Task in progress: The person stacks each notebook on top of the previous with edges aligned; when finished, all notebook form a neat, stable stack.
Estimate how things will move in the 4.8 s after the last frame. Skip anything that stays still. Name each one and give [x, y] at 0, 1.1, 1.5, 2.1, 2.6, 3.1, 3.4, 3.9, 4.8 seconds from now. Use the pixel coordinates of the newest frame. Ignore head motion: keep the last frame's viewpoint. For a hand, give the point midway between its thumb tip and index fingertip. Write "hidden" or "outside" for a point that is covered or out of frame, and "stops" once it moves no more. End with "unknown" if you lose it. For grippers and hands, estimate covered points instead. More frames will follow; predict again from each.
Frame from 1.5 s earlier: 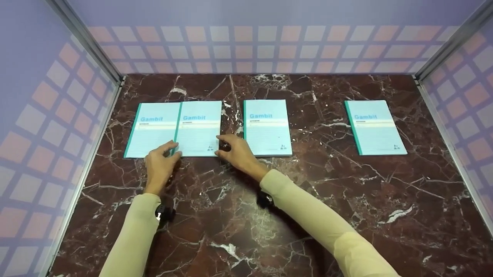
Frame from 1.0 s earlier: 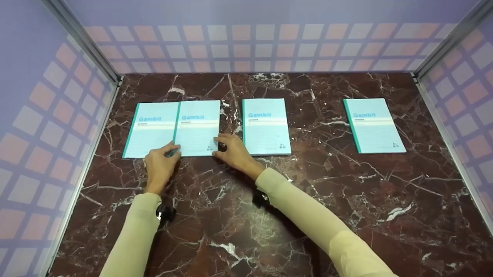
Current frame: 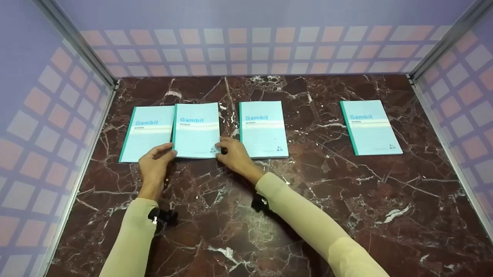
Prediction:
light blue Gambit notebook: [196, 130] [195, 127] [199, 126] [217, 123] [231, 124] [244, 126] [250, 126] [259, 126] [263, 127]
left hand: [173, 144] [168, 138] [174, 142] [193, 144] [209, 143] [222, 144] [228, 144] [236, 144] [241, 145]
right hand: [214, 147] [214, 139] [220, 137] [238, 135] [252, 137] [264, 139] [270, 140] [276, 140] [283, 143]

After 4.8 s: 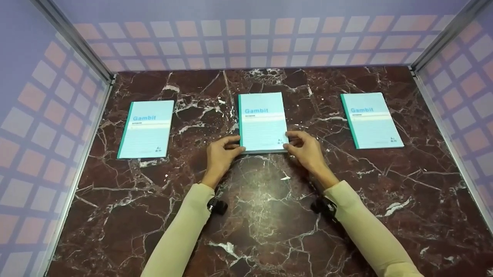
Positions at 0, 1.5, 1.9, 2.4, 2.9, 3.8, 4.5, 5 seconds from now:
left hand: [240, 140] [240, 143] [240, 143] [239, 142] [237, 139] [280, 128] [311, 130] [336, 132]
right hand: [283, 137] [282, 141] [282, 141] [283, 138] [286, 132] [327, 124] [363, 124] [379, 127]

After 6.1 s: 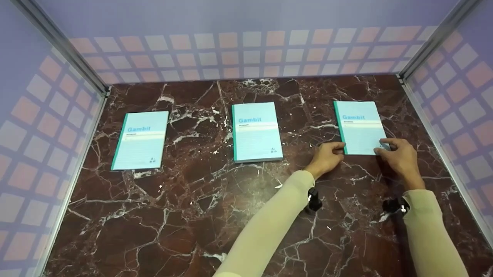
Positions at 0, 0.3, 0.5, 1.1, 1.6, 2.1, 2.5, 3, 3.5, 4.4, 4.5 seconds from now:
light blue Gambit notebook: [360, 128] [361, 128] [360, 128] [355, 130] [353, 128] [343, 121] [326, 117] [300, 116] [279, 118] [260, 127] [260, 128]
left hand: [341, 147] [342, 147] [339, 145] [339, 141] [332, 138] [318, 136] [301, 135] [277, 137] [256, 141] [237, 149] [236, 149]
right hand: [374, 142] [375, 142] [376, 142] [376, 141] [377, 142] [365, 136] [349, 132] [323, 132] [301, 133] [280, 140] [279, 141]

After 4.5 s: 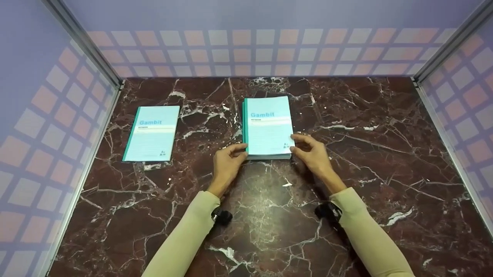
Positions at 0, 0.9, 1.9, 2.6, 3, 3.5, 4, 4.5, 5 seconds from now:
left hand: [245, 146] [243, 149] [243, 149] [234, 146] [220, 141] [202, 138] [182, 139] [158, 141] [139, 144]
right hand: [288, 140] [286, 146] [285, 147] [279, 139] [261, 139] [240, 141] [221, 142] [201, 145] [188, 148]

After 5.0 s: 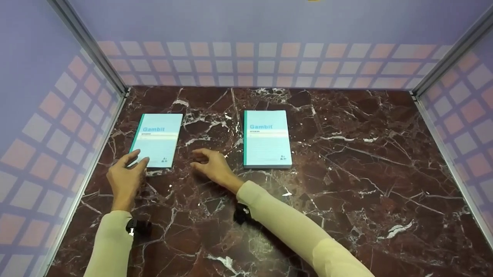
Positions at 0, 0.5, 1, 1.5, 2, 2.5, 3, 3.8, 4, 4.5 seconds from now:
light blue Gambit notebook: [156, 140] [156, 140] [154, 140] [156, 140] [155, 140] [156, 141] [159, 142] [172, 140] [177, 139] [199, 130]
left hand: [142, 150] [127, 153] [122, 159] [127, 161] [127, 160] [130, 159] [133, 159] [152, 161] [157, 160] [177, 152]
right hand: [190, 155] [179, 158] [172, 160] [169, 161] [169, 162] [178, 158] [183, 152] [194, 146] [198, 146] [220, 141]

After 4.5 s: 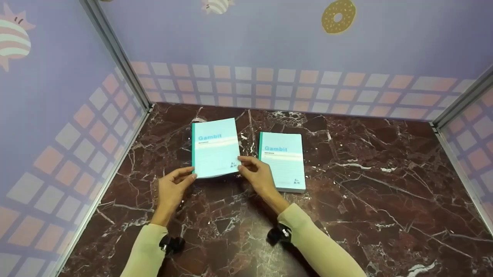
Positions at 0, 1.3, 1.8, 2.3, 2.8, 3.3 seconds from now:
light blue Gambit notebook: [216, 148] [272, 152] [282, 157] stops
left hand: [192, 168] [248, 170] [257, 171] [260, 175] stops
right hand: [235, 160] [291, 171] [299, 175] [301, 179] stops

